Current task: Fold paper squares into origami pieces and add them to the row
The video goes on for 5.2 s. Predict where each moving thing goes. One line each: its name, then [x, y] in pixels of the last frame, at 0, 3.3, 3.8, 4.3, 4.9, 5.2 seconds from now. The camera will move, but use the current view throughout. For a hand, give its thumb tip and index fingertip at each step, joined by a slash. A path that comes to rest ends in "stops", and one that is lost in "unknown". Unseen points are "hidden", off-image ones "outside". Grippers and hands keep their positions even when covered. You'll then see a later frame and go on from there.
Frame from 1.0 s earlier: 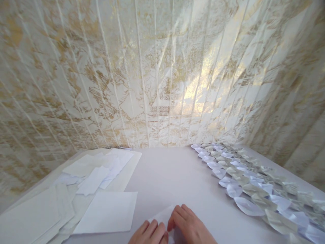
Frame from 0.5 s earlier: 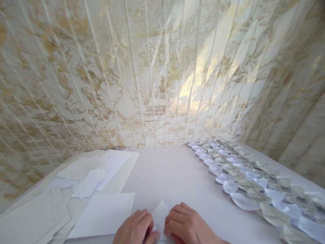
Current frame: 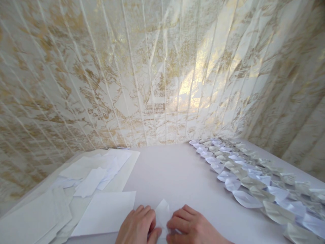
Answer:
white folded origami paper: [162, 220] [171, 226] [170, 226] [167, 222] stops
right hand: [167, 241]/[172, 243] [186, 227]/[169, 224] [179, 230]/[169, 224] [176, 219]/[174, 224] [170, 219]/[172, 212] [168, 224]/[169, 210]

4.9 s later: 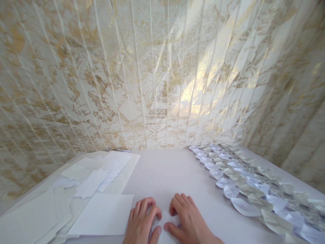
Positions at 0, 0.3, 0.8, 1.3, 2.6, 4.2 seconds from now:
white folded origami paper: [165, 226] [164, 227] [162, 228] [170, 227] [167, 216] [168, 224]
left hand: [159, 225]/[160, 219] [155, 234]/[160, 221] [144, 241]/[159, 221] outside/[167, 206] [166, 217]/[161, 224] [163, 239]/[163, 228]
right hand: [168, 225]/[170, 217] [167, 230]/[167, 215] [172, 229]/[167, 213] [195, 228]/[176, 210] [166, 226]/[169, 226] [181, 234]/[172, 224]

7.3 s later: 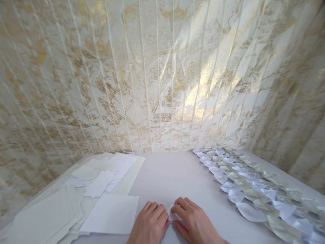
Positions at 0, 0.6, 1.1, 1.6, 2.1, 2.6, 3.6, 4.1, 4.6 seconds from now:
white folded origami paper: [171, 216] [180, 208] [176, 219] [171, 214] [173, 215] [174, 219] [172, 222] [172, 208] [176, 213]
left hand: [162, 216]/[165, 224] [178, 218]/[168, 198] [173, 213]/[171, 201] [163, 210]/[168, 197] [175, 213]/[172, 218] [173, 214]/[167, 226] [167, 214]/[167, 224] [172, 212]/[167, 196] [169, 211]/[173, 197]
right hand: [179, 221]/[171, 217] [182, 207]/[176, 210] [175, 210]/[166, 219] [180, 210]/[171, 196] [176, 209]/[178, 217] [173, 213]/[174, 221] [171, 213]/[173, 219] [180, 197]/[179, 204] [175, 206]/[175, 209]

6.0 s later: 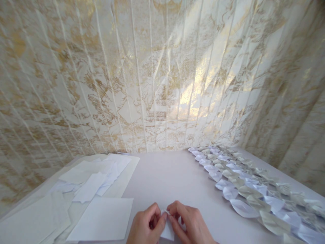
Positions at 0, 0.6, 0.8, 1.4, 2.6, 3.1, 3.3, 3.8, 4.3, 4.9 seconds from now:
white folded origami paper: [168, 225] [166, 227] [165, 225] [165, 212] [162, 208] [166, 206] [165, 207] [167, 213] [171, 216] [170, 211]
left hand: [165, 212]/[159, 225] [163, 216]/[156, 227] [163, 215]/[156, 226] [163, 214]/[167, 203] [160, 206]/[161, 215] [164, 206]/[162, 199] [168, 210]/[164, 201] [167, 208]/[167, 225] [168, 210]/[174, 220] [165, 217]/[166, 204]
right hand: [168, 216]/[169, 220] [169, 219]/[168, 223] [170, 220]/[168, 222] [173, 214]/[167, 217] [171, 220]/[161, 214] [175, 209]/[163, 207] [178, 204]/[166, 205] [172, 207]/[168, 209] [173, 201]/[170, 207] [175, 197]/[174, 204]

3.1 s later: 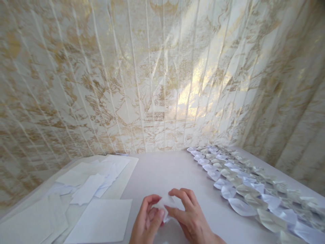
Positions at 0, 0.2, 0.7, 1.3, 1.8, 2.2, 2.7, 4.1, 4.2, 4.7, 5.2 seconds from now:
white folded origami paper: [165, 207] [164, 207] [165, 213] [170, 216] [169, 211] [165, 206] [168, 213] [165, 216] [165, 216] [170, 206] [164, 210]
left hand: [162, 206]/[160, 200] [166, 210]/[163, 202] [165, 208]/[166, 225] [166, 211]/[172, 220] [163, 217]/[165, 205] [162, 211]/[162, 206] [163, 208]/[161, 220] [166, 211]/[162, 227] [165, 210]/[164, 226] [163, 205]/[164, 218] [163, 203]/[169, 209]
right hand: [173, 209]/[161, 208] [177, 204]/[165, 206] [170, 207]/[166, 210] [171, 201]/[169, 207] [173, 197]/[173, 204] [173, 206]/[171, 207] [171, 207]/[175, 213] [168, 207]/[172, 222] [170, 205]/[172, 222] [171, 203]/[178, 211] [172, 223]/[162, 214]

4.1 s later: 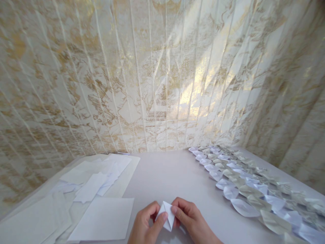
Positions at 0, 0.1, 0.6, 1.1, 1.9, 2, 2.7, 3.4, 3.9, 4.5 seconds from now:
white folded origami paper: [167, 216] [167, 216] [172, 206] [166, 209] [167, 216] [167, 216] [168, 214] [167, 212] [167, 208] [165, 210]
left hand: [168, 211]/[164, 226] [167, 210]/[165, 225] [165, 205]/[166, 217] [165, 203]/[170, 209] [171, 215]/[168, 230] [170, 213]/[171, 229] [168, 209]/[170, 227] [167, 207]/[168, 223] [163, 201]/[167, 201] [170, 212]/[170, 207]
right hand: [170, 206]/[174, 222] [172, 205]/[174, 221] [173, 203]/[180, 211] [173, 223]/[164, 214] [168, 213]/[174, 222] [169, 212]/[175, 220] [170, 210]/[168, 208] [171, 207]/[167, 208] [172, 204]/[167, 207] [170, 220]/[162, 211]

